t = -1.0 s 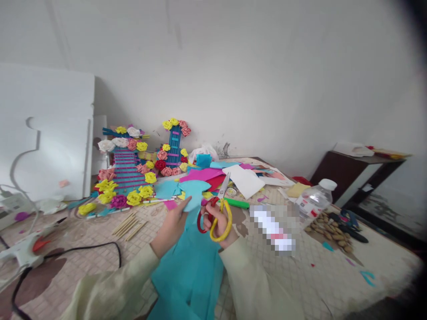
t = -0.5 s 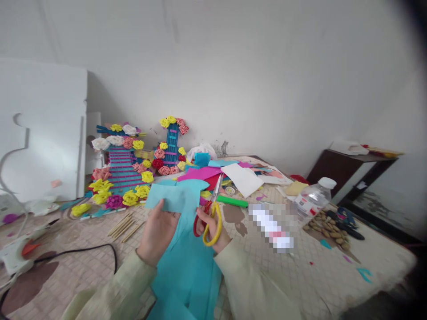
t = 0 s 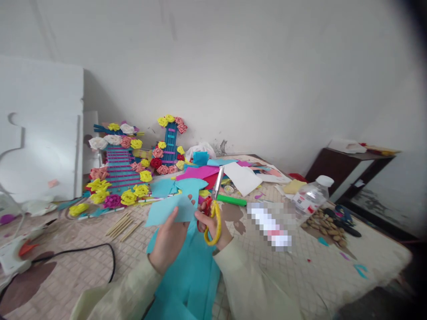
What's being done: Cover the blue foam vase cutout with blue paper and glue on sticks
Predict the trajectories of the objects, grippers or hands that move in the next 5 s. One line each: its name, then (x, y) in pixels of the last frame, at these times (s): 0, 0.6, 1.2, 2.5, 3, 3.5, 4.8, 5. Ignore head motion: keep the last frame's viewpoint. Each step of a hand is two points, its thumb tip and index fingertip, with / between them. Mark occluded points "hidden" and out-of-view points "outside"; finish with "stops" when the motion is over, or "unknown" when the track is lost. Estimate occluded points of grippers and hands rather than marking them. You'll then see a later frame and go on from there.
scissors with red and yellow handles: (213, 207) (213, 210) (180, 235) (182, 234) (183, 233) hidden (182, 233) (182, 233)
small blue paper piece: (170, 211) (156, 199) (128, 190) hidden (153, 199) stops
left hand: (178, 205)/(185, 197) (159, 193)/(164, 182) (127, 185)/(133, 172) unknown
right hand: (195, 212)/(203, 209) (196, 210)/(199, 213) (164, 263)/(174, 248) (165, 255)/(173, 244) (168, 251)/(174, 242) unknown

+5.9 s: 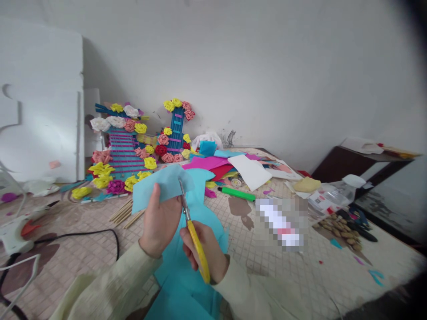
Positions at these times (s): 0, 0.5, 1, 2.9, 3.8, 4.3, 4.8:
scissors with red and yellow handles: (190, 225) (193, 224) (194, 222) (196, 219) (197, 217) stops
small blue paper piece: (159, 188) (162, 189) (163, 190) (168, 192) stops
left hand: (157, 181)/(172, 169) (162, 182)/(176, 169) (165, 183)/(186, 175) (176, 185)/(199, 196) unknown
right hand: (173, 228)/(184, 239) (176, 227)/(187, 240) (179, 227)/(186, 237) (181, 222)/(190, 235) (181, 223)/(192, 234) (182, 221)/(192, 234) (184, 219)/(192, 234)

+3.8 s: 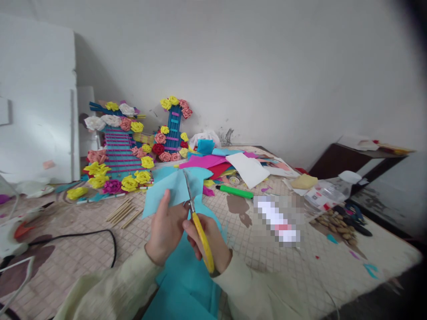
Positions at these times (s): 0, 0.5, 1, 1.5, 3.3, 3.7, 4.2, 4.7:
scissors with red and yellow handles: (195, 216) (195, 216) (196, 215) (195, 214) (217, 201) (210, 200) (211, 197) (206, 206)
small blue paper piece: (165, 192) (166, 193) (167, 193) (166, 193) (194, 211) (194, 211) hidden hidden
small blue paper scrap: hidden hidden hidden hidden (136, 208) (128, 217) (86, 179) (115, 185)
right hand: (178, 222)/(189, 233) (179, 220)/(190, 232) (181, 218)/(189, 232) (180, 219)/(189, 232) (200, 210)/(206, 210) (205, 201)/(208, 200) (206, 200)/(209, 198) (194, 209)/(200, 209)

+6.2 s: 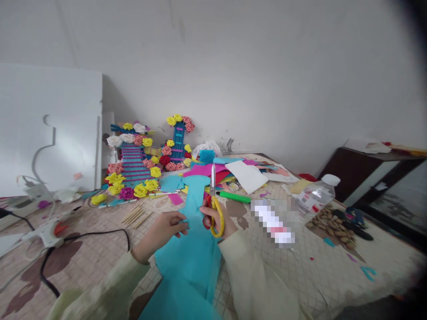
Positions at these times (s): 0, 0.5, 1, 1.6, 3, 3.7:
scissors with red and yellow handles: (213, 203) (193, 220) (206, 208) (198, 213) (204, 211) (207, 210)
small blue paper scrap: (184, 223) (181, 214) (189, 221) (187, 221) (186, 220) (189, 218)
left hand: (190, 225)/(190, 224) (181, 205)/(181, 206) (189, 224)/(188, 223) (188, 225)/(189, 220) (187, 219)/(189, 219) (187, 221)/(193, 219)
right hand: (199, 209)/(204, 207) (177, 236)/(187, 230) (192, 214)/(197, 215) (183, 224)/(194, 218) (188, 215)/(194, 214) (190, 215)/(196, 211)

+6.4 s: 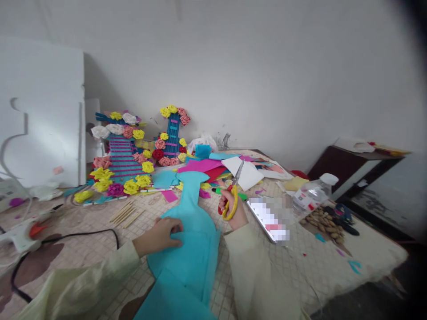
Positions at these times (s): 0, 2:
scissors with red and yellow handles: (232, 191) (219, 204)
left hand: (180, 242)/(183, 235) (195, 248)/(200, 221)
right hand: (220, 188)/(223, 195) (216, 206)/(216, 204)

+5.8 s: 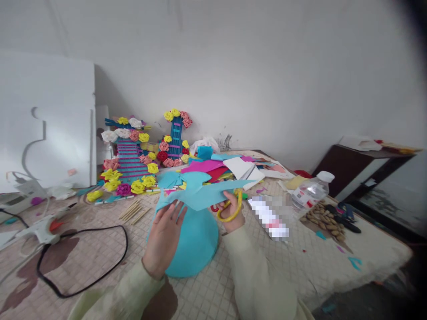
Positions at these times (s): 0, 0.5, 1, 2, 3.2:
scissors with red and yellow handles: (236, 196) (215, 200) (210, 203) (197, 210) (192, 215)
long blue paper sheet: (204, 195) (174, 210) (173, 215) (154, 193) (157, 197)
left hand: (172, 206)/(171, 207) (184, 211)/(187, 210) (182, 208)/(188, 200) (163, 178)/(175, 172) (168, 181)/(168, 170)
right hand: (224, 191)/(227, 199) (203, 201)/(209, 203) unknown

